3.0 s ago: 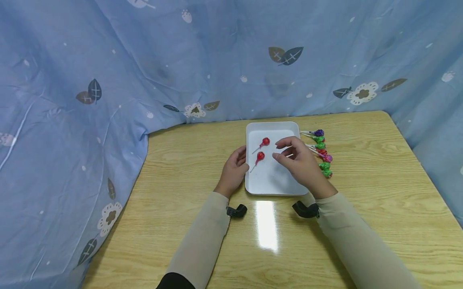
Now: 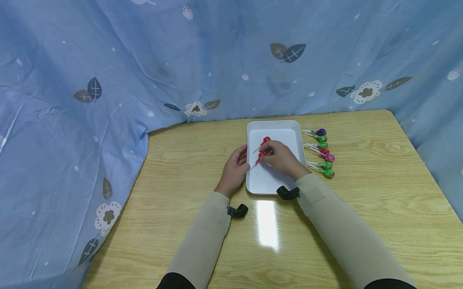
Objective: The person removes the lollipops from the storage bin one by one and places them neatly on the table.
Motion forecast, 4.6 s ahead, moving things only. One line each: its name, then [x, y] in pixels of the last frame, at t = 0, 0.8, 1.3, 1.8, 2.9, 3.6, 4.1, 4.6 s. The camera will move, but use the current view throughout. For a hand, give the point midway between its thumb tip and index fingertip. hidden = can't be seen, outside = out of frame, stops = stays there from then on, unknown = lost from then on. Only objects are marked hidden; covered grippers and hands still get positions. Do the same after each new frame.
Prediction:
red lollipop: [261, 156] [262, 153] [264, 149] [267, 146] [280, 145] [293, 147] [305, 150] [312, 154]
right hand: [262, 156] [264, 153] [266, 150] [267, 146] [282, 144] [295, 145] [308, 150] [314, 154]

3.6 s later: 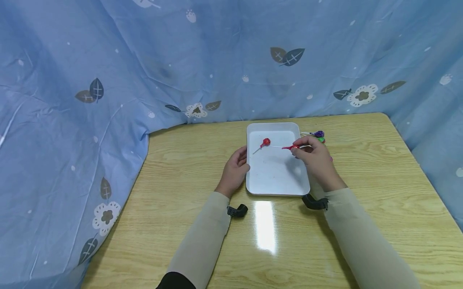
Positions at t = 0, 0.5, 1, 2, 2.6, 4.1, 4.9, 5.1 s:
red lollipop: [292, 148] [305, 151] [311, 155] [321, 163] [326, 168] [332, 178] [330, 181] [330, 181]
right hand: [294, 146] [307, 150] [313, 154] [321, 162] [328, 166] [336, 178] [332, 181] [333, 181]

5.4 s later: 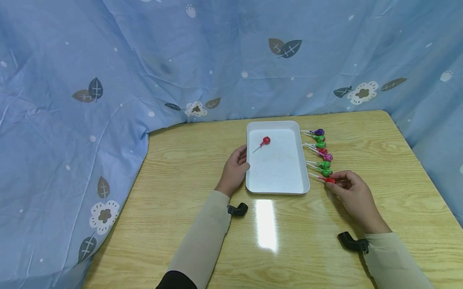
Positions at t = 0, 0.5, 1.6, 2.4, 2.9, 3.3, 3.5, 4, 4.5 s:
right hand: [332, 180] [332, 181] [334, 180] [336, 179] [337, 178] [339, 177] [338, 176] [339, 173] [335, 169]

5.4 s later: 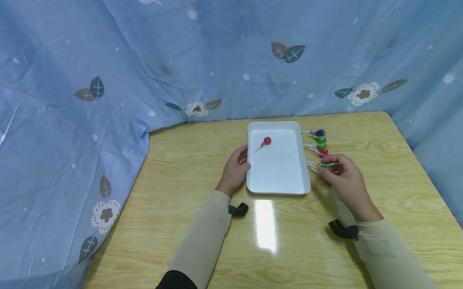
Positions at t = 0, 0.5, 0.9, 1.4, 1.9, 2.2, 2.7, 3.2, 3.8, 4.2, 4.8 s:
right hand: [322, 164] [312, 160] [304, 156] [291, 149] [282, 145] [279, 143] [274, 138] [270, 137] [267, 140] [265, 145] [266, 147]

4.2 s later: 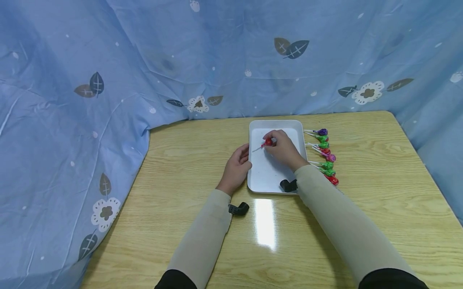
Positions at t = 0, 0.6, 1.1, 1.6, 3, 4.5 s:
red lollipop: [268, 142] [267, 145] [267, 144] [268, 141] [291, 137] [320, 151]
right hand: [267, 144] [268, 146] [268, 144] [269, 142] [293, 137] [321, 150]

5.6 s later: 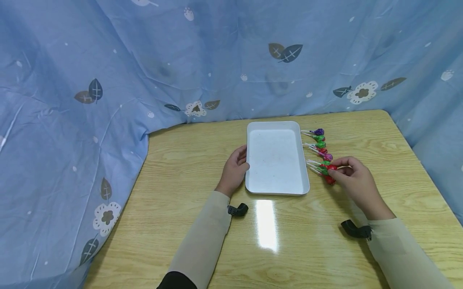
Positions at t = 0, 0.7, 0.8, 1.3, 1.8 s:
red lollipop: [331, 168] [333, 181] [334, 182] [332, 185] [329, 186]
right hand: [333, 167] [335, 181] [336, 182] [334, 186] [333, 187]

